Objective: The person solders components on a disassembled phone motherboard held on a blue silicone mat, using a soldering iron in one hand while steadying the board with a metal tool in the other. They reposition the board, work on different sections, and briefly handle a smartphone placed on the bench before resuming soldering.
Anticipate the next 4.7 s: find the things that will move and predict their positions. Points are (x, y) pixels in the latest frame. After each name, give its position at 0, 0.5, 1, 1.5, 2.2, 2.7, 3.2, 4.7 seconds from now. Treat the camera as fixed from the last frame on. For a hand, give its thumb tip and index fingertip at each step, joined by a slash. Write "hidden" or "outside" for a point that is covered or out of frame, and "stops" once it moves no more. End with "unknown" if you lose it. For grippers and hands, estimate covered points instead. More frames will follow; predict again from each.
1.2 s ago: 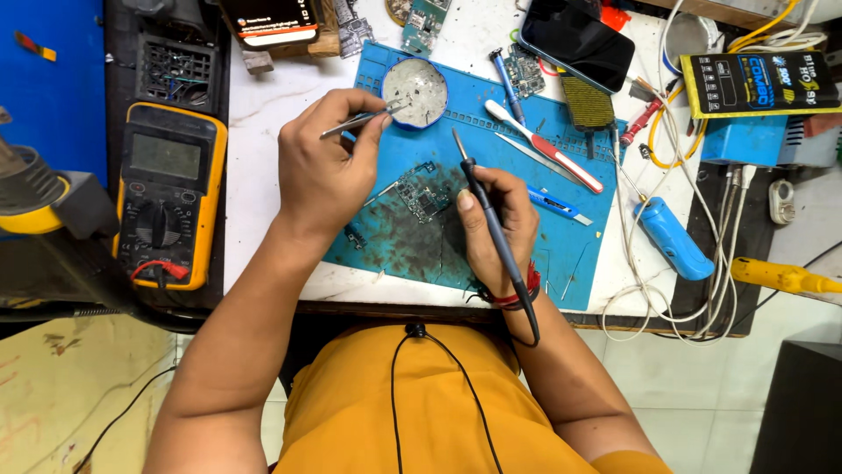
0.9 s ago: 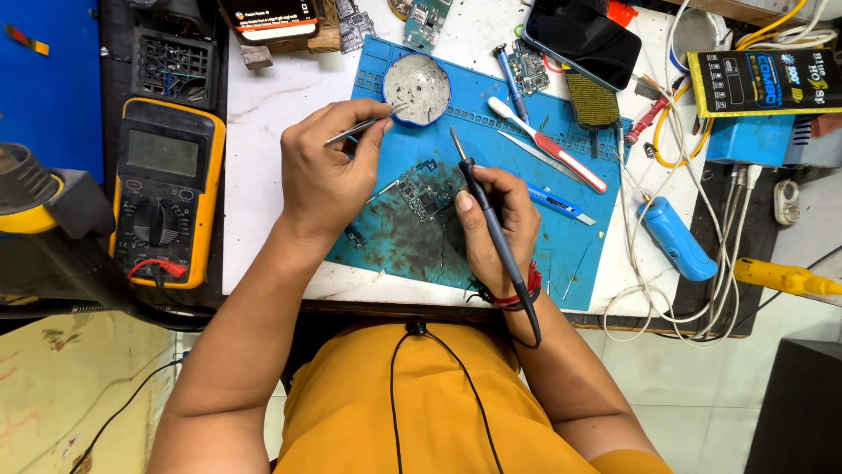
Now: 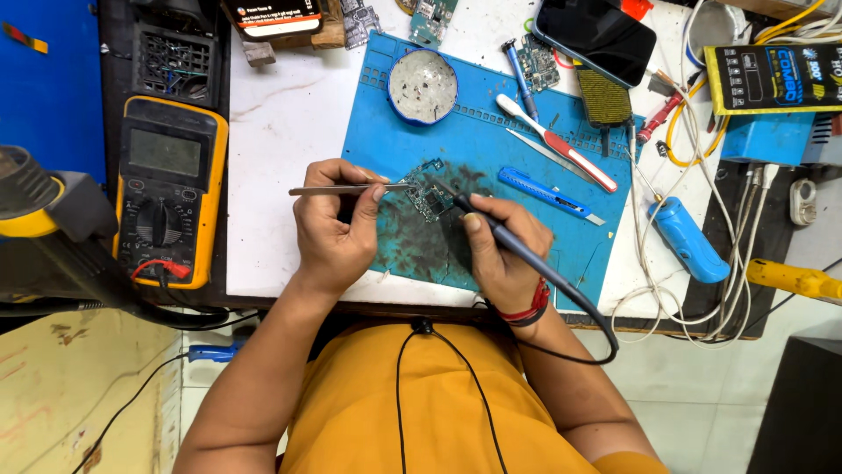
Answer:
metal tweezers: (347, 190) (357, 187) (358, 187) (358, 187) (358, 186) (357, 186) (358, 186) (371, 182)
left hand: (379, 186)/(361, 177) (386, 184)/(367, 177) (387, 183)/(368, 178) (386, 182)/(366, 177) (386, 181)/(366, 176) (386, 182)/(366, 177) (386, 183)/(367, 178) (407, 188)/(397, 183)
right hand: (468, 212)/(476, 197) (465, 215)/(468, 214) (462, 212)/(467, 215) (463, 214)/(467, 216) (462, 213)/(466, 217) (462, 215)/(466, 219) (462, 215)/(465, 216) (462, 217)/(470, 222)

